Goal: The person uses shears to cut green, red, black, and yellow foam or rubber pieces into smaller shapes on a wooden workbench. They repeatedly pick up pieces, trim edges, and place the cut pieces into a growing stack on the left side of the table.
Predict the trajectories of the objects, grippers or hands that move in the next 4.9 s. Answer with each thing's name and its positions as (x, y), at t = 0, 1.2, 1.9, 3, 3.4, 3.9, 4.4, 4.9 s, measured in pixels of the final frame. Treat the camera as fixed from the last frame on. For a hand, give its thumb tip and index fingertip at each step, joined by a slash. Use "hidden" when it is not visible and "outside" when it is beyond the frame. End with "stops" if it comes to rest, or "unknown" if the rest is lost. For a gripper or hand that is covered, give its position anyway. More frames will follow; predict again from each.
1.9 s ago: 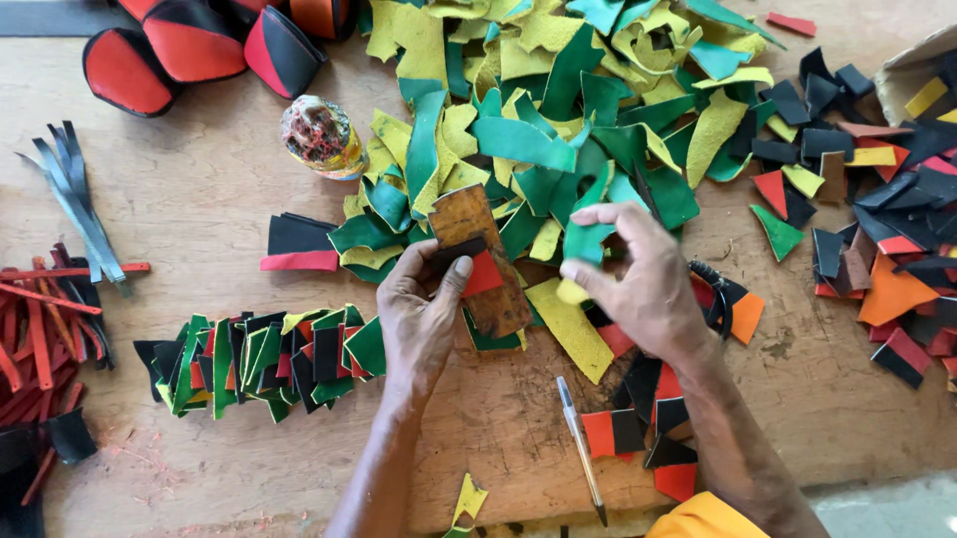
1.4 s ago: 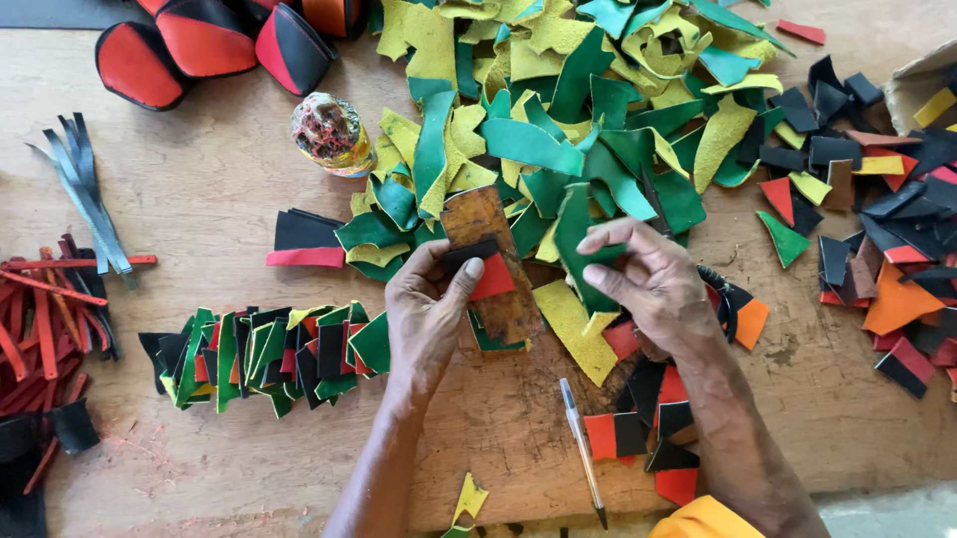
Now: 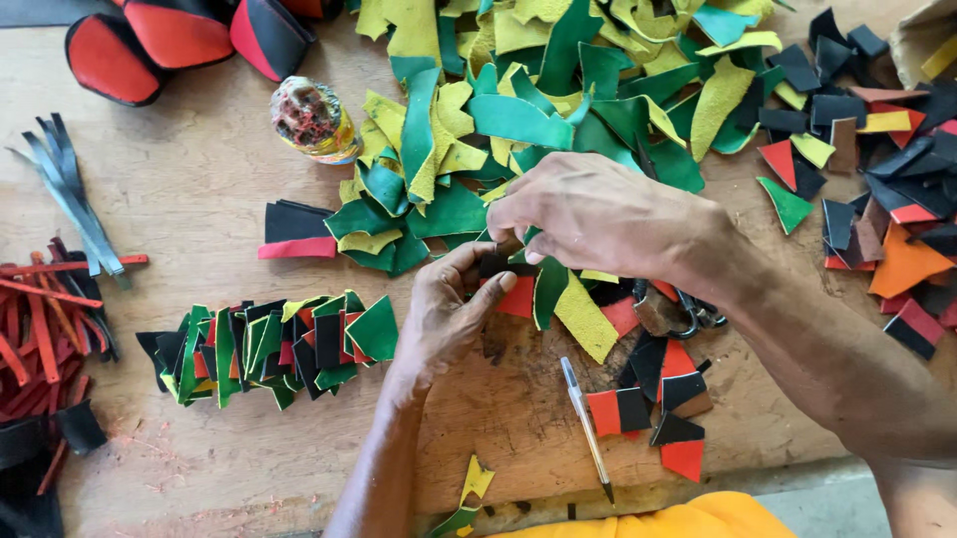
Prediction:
red and black joined piece: (511, 284) (504, 282) (475, 272) (492, 266) (496, 270) (506, 284) stops
green piece with yellow backing: (547, 284) (540, 276) (489, 228) (498, 221) (502, 225) (534, 202) (503, 207) (474, 208)
large metal shears: (680, 303) (680, 303) (680, 303) (680, 303) (680, 303) (680, 303) (678, 251) (723, 268)
left hand: (511, 277)/(511, 250) (517, 278)/(507, 249) (501, 269)/(483, 247) (486, 267)/(487, 242) (494, 271)/(494, 242) (506, 265)/(477, 241) (512, 272)/(499, 234) (479, 263)/(474, 243)
right hand: (527, 262)/(504, 238) (504, 243)/(492, 221) (530, 243)/(532, 212) (529, 250)/(532, 214) (533, 250)/(532, 219) (555, 246)/(563, 216) (674, 297)/(705, 257) (720, 307)/(740, 281)

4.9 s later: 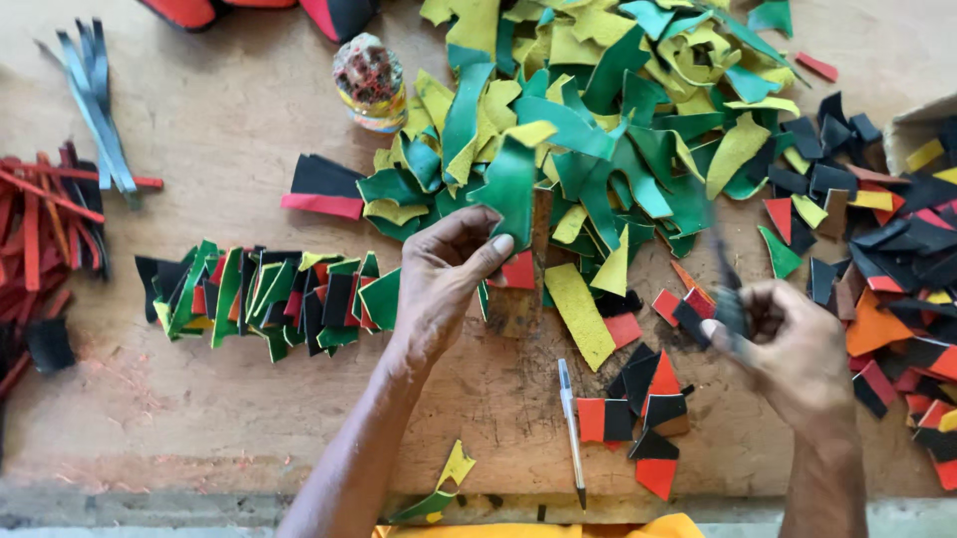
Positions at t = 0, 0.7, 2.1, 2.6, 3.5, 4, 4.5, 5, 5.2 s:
green piece with yellow backing: (510, 190) (557, 212) (564, 215) (563, 215) (541, 257) (563, 251) (583, 272) (555, 234) (564, 246)
large metal shears: (725, 284) (594, 338) (591, 336) (589, 333) (637, 229) (689, 193) (690, 206) (642, 365) (620, 375)
left hand: (505, 243)/(501, 223) (536, 263)/(537, 249) (539, 267)/(529, 212) (538, 268)/(530, 211) (545, 276)/(530, 239) (509, 241)/(518, 223) (558, 292)/(561, 273) (520, 246)/(539, 229) (534, 259)/(547, 244)
right hand: (709, 325)/(726, 306) (584, 390)/(601, 367) (592, 374)/(600, 356) (591, 373)/(600, 359) (592, 305)/(612, 282) (641, 253)/(662, 224) (648, 244)/(667, 230) (623, 413)/(628, 402) (611, 412)/(625, 377)

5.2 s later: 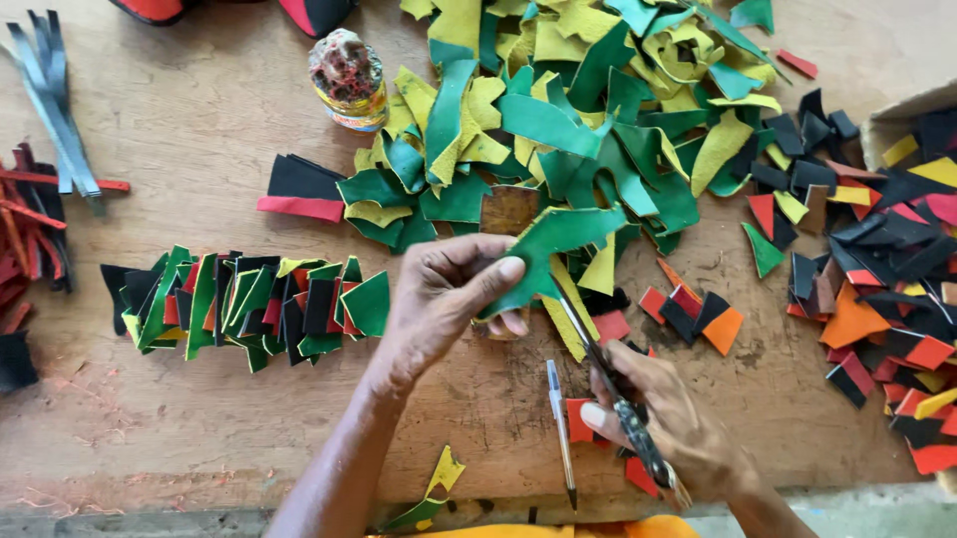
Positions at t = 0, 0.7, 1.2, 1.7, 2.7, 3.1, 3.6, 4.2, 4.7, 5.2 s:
green piece with yellow backing: (547, 251) (559, 239) (554, 249) (553, 259) (563, 317) (556, 333) (573, 327) (570, 325) (587, 312) (539, 181)
large metal shears: (606, 381) (627, 340) (618, 365) (603, 358) (593, 372) (593, 370) (666, 322) (638, 296) (662, 248) (580, 324)
left hand: (517, 265)/(530, 249) (514, 286)/(518, 216) (529, 287)/(506, 263) (533, 280)/(541, 272) (556, 312)/(558, 322) (559, 316)/(558, 328) (582, 308)/(565, 288) (570, 286)/(565, 251) (583, 307)/(596, 286) (543, 231)/(536, 163)
right hand: (596, 417)/(609, 380) (604, 373)/(615, 373) (588, 379)/(612, 383) (586, 395)/(605, 382) (582, 400)/(594, 399) (585, 404)/(591, 408) (642, 353)/(656, 368) (607, 325)/(618, 325) (612, 277)/(630, 281) (562, 367)/(556, 354)

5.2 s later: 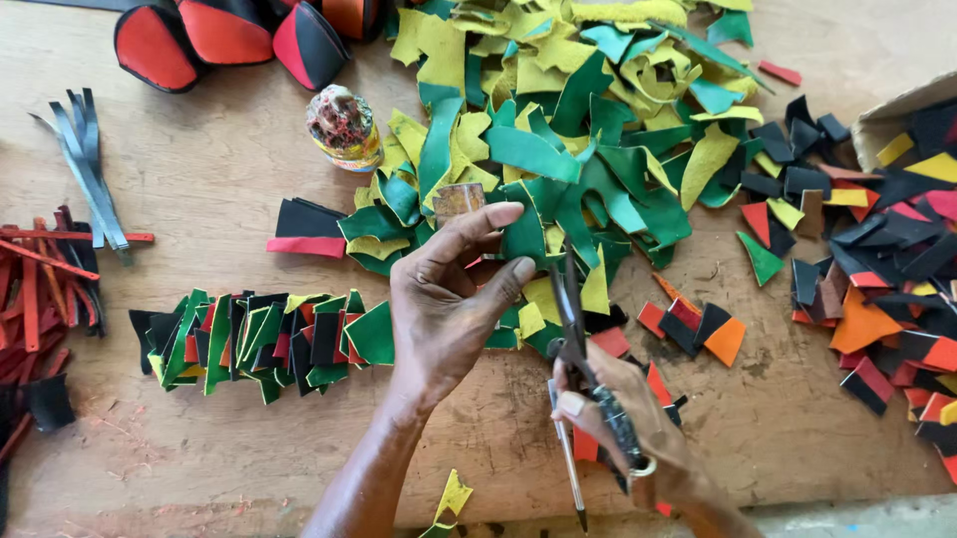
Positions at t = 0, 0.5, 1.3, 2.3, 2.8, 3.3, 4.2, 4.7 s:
green piece with yellow backing: (520, 227) (526, 231) (531, 231) (535, 235) (557, 252) (561, 257) (564, 269) (551, 276)
large metal shears: (579, 356) (570, 346) (567, 347) (569, 350) (582, 343) (579, 346) (577, 343) (649, 279)
left hand: (528, 272)/(516, 211) (530, 269)/(520, 211) (536, 267)/(524, 211) (542, 273)/(534, 214) (558, 296)/(554, 234) (563, 297)/(556, 228) (565, 305)/(565, 239) (552, 310)/(543, 258)
right hand: (562, 399)/(560, 385) (544, 381)/(558, 384) (543, 376)/(559, 381) (549, 376)/(556, 387) (557, 366)/(566, 364) (557, 369)/(566, 372) (559, 364)/(564, 375) (639, 313)/(686, 279)

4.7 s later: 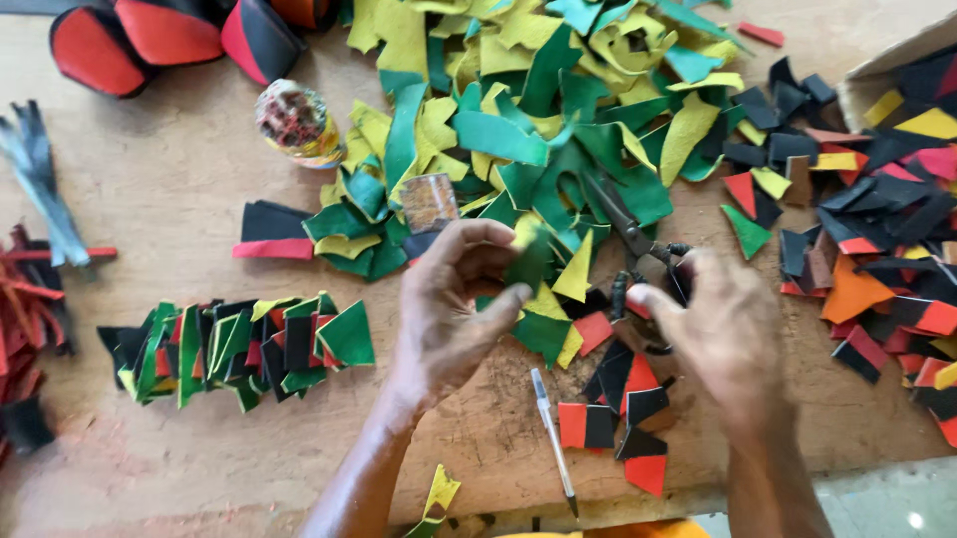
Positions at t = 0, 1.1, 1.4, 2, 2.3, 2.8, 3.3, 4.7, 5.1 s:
brown rectangular plate: (431, 212) (468, 262) (487, 277) (461, 272) (466, 271) (458, 278) (425, 265) (474, 280) (479, 279)
red and black joined piece: (423, 244) (459, 269) (475, 283) (453, 279) (457, 280) (450, 288) (421, 276) (466, 292) (473, 288)
green piece with yellow backing: (528, 257) (512, 250) (511, 252) (506, 265) (500, 269) (488, 277) (460, 259) (503, 271) (507, 268)
left hand: (531, 292)/(519, 239) (468, 269)/(449, 240) (469, 276)/(473, 255) (467, 273)/(456, 253) (469, 274)/(461, 254) (480, 282)/(466, 252) (451, 267)/(435, 235) (464, 287)/(476, 269) (469, 283)/(476, 274)
right hand: (627, 289)/(675, 250) (506, 255)/(525, 243) (503, 267)/(523, 254) (512, 258)/(509, 243) (505, 262)/(506, 251) (510, 257)/(499, 258) (510, 257)/(501, 234) (506, 270)/(514, 244) (514, 266)/(523, 245)

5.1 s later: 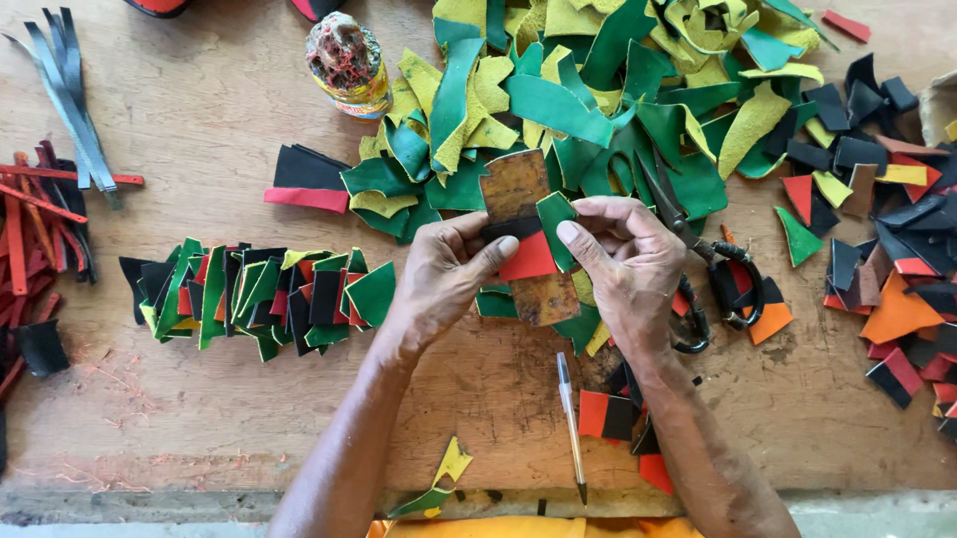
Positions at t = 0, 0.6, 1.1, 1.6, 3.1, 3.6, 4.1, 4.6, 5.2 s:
brown rectangular plate: (529, 238) (529, 233) (526, 226) (517, 231) (501, 233) (464, 216) (454, 212) (454, 214) (506, 234)
red and black joined piece: (522, 247) (522, 244) (520, 235) (509, 239) (493, 247) (458, 226) (448, 221) (448, 222) (497, 245)
green piece with yellow backing: (558, 230) (559, 228) (560, 223) (548, 229) (533, 241) (501, 217) (488, 208) (489, 210) (544, 247)
left hand: (514, 241)/(520, 232) (517, 233)/(519, 223) (515, 224)/(516, 212) (524, 235)/(514, 210) (523, 245)/(507, 217) (489, 218)/(463, 182) (474, 209)/(448, 174) (476, 211)/(450, 175) (522, 246)/(485, 202)
right hand: (566, 228)/(579, 207) (567, 226)/(581, 203) (567, 224)/(584, 201) (556, 229)/(568, 206) (531, 276)/(522, 219) (618, 212)/(625, 179) (609, 214)/(618, 179) (610, 212)/(617, 182) (559, 231)/(564, 218)

